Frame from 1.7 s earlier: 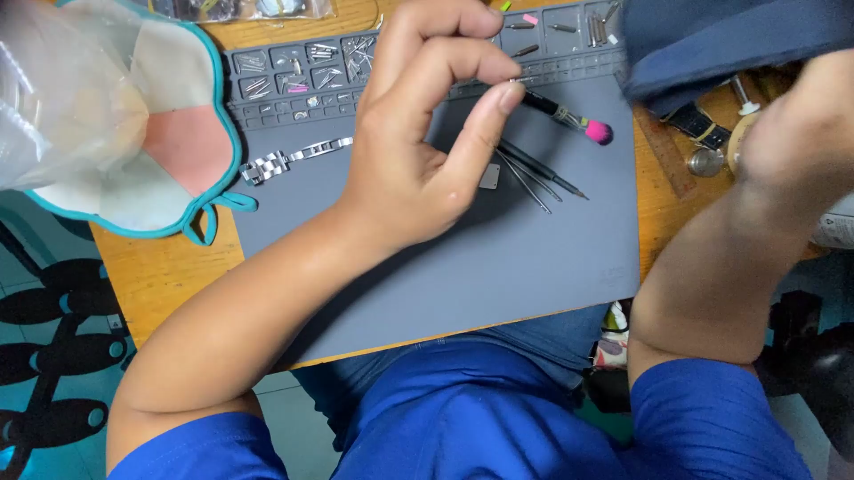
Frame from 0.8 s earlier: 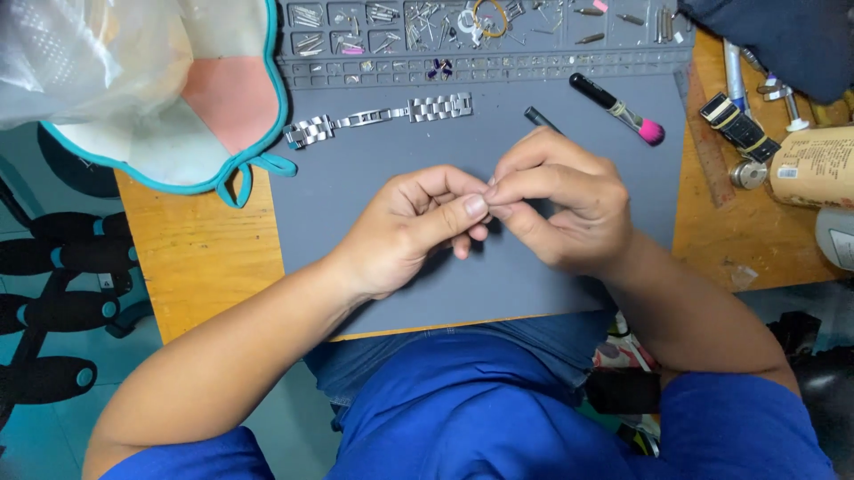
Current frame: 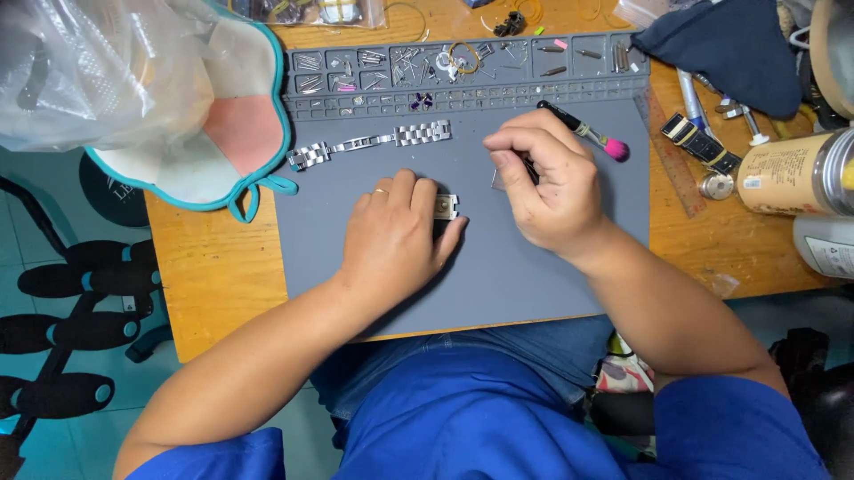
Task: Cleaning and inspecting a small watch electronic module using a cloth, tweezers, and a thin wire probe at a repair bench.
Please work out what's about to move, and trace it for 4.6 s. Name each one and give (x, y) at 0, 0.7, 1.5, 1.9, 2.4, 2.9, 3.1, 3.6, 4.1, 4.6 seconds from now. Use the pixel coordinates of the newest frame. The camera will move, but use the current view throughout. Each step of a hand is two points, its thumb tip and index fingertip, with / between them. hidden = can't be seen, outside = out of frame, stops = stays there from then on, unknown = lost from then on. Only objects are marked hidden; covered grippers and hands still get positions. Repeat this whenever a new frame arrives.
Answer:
square watch case with movement: (444, 207) (457, 188) (458, 151) stops
left hand: (460, 225)/(425, 202) (458, 213)/(451, 165) (456, 155)/(463, 130) (457, 161)/(463, 129) stops
right hand: (502, 139)/(488, 140) (498, 146)/(504, 124) (488, 160)/(497, 141) (488, 170)/(496, 157) (489, 167)/(507, 146) (487, 166)/(508, 146) (486, 166)/(506, 146) (486, 166)/(510, 142) (486, 169)/(506, 150) (483, 176)/(497, 160)

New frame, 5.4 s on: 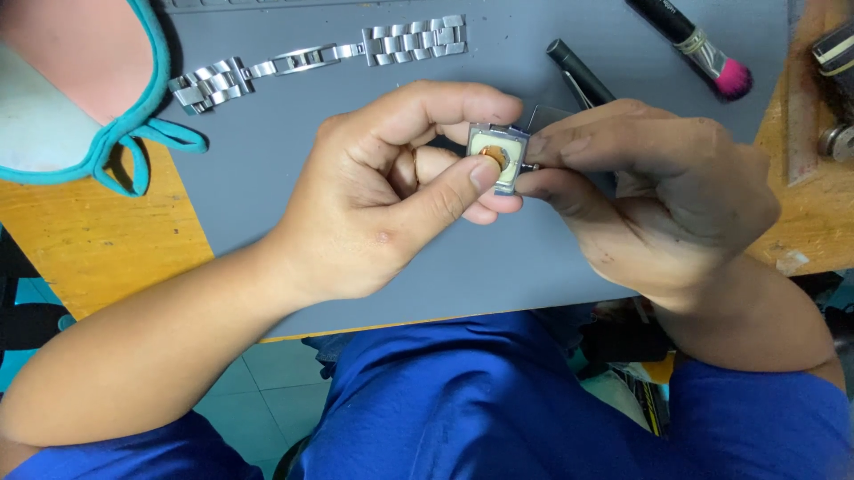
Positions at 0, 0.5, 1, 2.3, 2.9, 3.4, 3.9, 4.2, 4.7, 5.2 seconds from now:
square watch case with movement: (496, 157) (498, 162) (494, 157) (501, 190) (481, 153) (481, 156) (487, 159) (489, 165) (492, 159) (479, 163)
left hand: (491, 173)/(507, 109) (495, 183)/(513, 119) (491, 176)/(509, 110) (509, 209)/(542, 170) (469, 163)/(492, 101) (478, 167)/(505, 125) (481, 163)/(483, 77) (482, 170)/(487, 88) (436, 145)/(454, 75) (438, 137)/(451, 88)
right hand: (520, 181)/(548, 160) (523, 184)/(562, 148) (533, 168)/(542, 163) (559, 188)/(545, 215) (550, 202)/(523, 186) (543, 200)/(512, 184) (500, 213)/(518, 145) (499, 213)/(509, 148) (501, 184)/(502, 124) (488, 200)/(477, 135)

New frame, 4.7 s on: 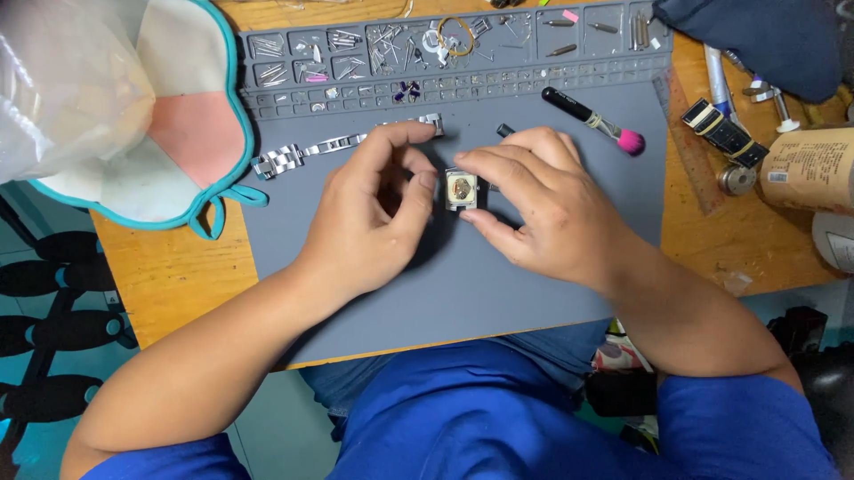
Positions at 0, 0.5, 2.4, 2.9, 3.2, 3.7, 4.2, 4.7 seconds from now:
dark navy cleaning cloth: (767, 37) (767, 37) hidden (521, 313) (530, 318) (547, 312) (565, 242) (559, 234)
square watch case with movement: (462, 189) (457, 200) (470, 226) stops
left hand: (422, 176)/(430, 135) (422, 169)/(428, 141) (452, 233)/(446, 220) (480, 275)/(485, 263) (495, 290)/(503, 284) (500, 300)/(507, 297) (505, 291)/(538, 255) (490, 280)/(515, 231)
right hand: (469, 203)/(461, 160) (465, 224)/(452, 176) unknown

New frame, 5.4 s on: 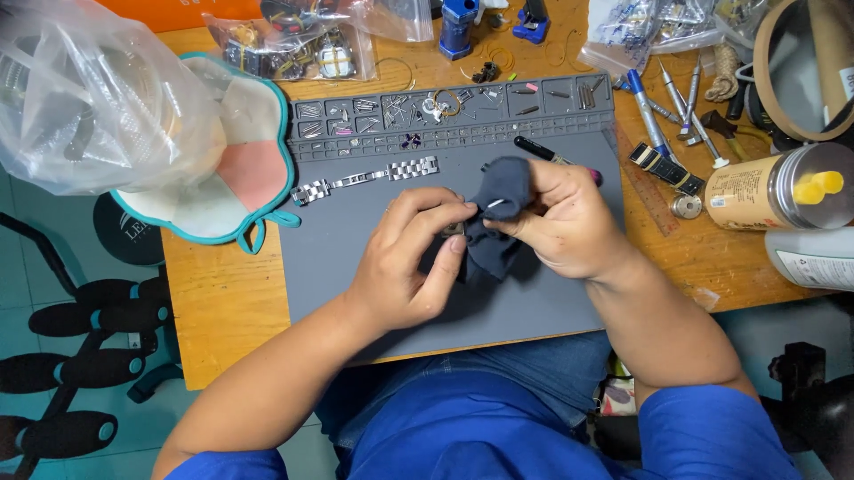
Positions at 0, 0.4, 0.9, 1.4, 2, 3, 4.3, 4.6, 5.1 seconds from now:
dark navy cleaning cloth: (499, 213) (506, 214) (506, 229) (500, 229) (494, 218) (458, 245) (487, 271) (483, 262) (588, 151)
left hand: (454, 235)/(472, 209) (461, 239)/(474, 213) (458, 235)/(475, 209) (454, 230)/(471, 205) (435, 213)/(444, 188) (456, 223)/(455, 207) (459, 248)/(468, 216) (460, 243)/(470, 214) (450, 220)/(439, 181)
right hand: (483, 205)/(489, 199) (536, 161)/(517, 194) (523, 163)/(518, 194) (503, 181)/(511, 199) (516, 167)/(509, 195) (473, 207)/(467, 204) (468, 230)/(479, 228) (483, 202)/(499, 245) (641, 86)/(670, 158)

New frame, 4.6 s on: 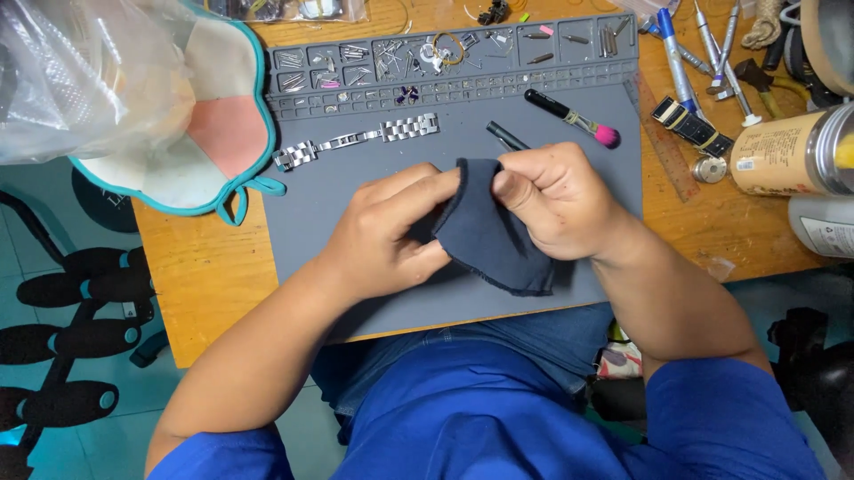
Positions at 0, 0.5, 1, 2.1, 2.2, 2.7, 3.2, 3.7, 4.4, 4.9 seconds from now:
dark navy cleaning cloth: (488, 233) (611, 106) (667, 62) stops
square watch case with movement: (457, 192) (457, 192) (457, 192) (457, 192) (457, 192) (457, 192) (457, 192) (457, 192) (454, 192) (457, 166)
square metal watch case back: hidden (451, 166) (481, 191) (487, 196) (488, 198) (471, 165) (464, 160) (483, 173) (490, 145) (499, 138)
left hand: (466, 217)/(478, 183) (455, 190)/(443, 145) (481, 210)/(481, 175) (486, 214)/(488, 177) (488, 218)/(490, 182) (473, 188)/(473, 146) (463, 183)/(449, 136) (479, 197)/(471, 149) (453, 202)/(446, 145) (458, 177)/(458, 125)
right hand: (492, 169)/(509, 217) (692, 23)/(719, 115) outside outside/(536, 447) outside/(503, 466) (521, 458)/(493, 462) (483, 180)/(486, 159) (511, 173)/(497, 155) (505, 139)/(514, 130) (507, 139)/(511, 100)

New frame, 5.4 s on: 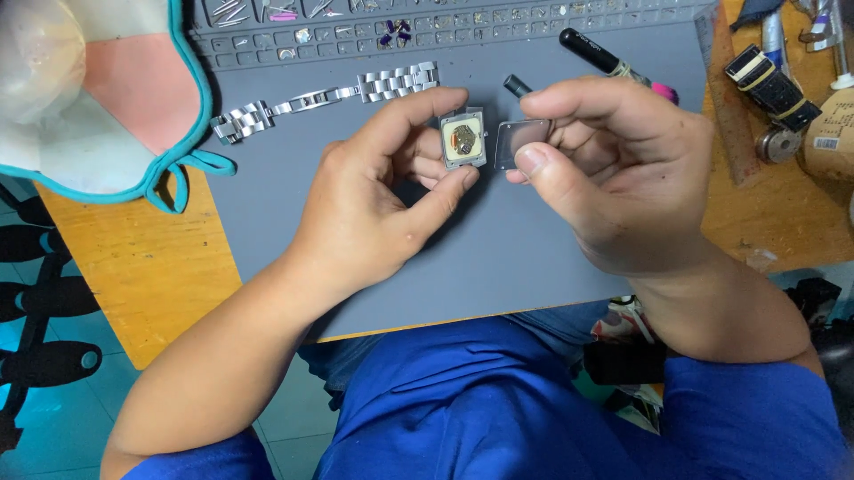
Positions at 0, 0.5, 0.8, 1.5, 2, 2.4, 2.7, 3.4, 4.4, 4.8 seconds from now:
square watch case with movement: (463, 139) (469, 141) (471, 143) (478, 149) (481, 150) (489, 147) (489, 163) (476, 162) (464, 139) (446, 99)
square metal watch case back: (522, 144) (504, 145) (497, 149) (480, 156) (476, 154) (479, 161) (482, 173) (471, 173) (461, 166) (424, 148)
left hand: (468, 174)/(461, 100) (470, 180)/(466, 100) (472, 183)/(468, 102) (473, 186)/(481, 112) (468, 176)/(480, 116) (467, 182)/(475, 140) (461, 180)/(478, 161) (460, 179)/(461, 163) (454, 175)/(445, 176) (417, 156)/(394, 168)
right hand: (530, 145)/(536, 106) (510, 148)/(514, 114) (506, 151)/(507, 121) (495, 147)/(488, 129) (489, 144)/(491, 135) (490, 160)/(491, 133) (486, 167)/(498, 160) (483, 169)/(492, 120) (484, 171)/(468, 98) (507, 19)/outside

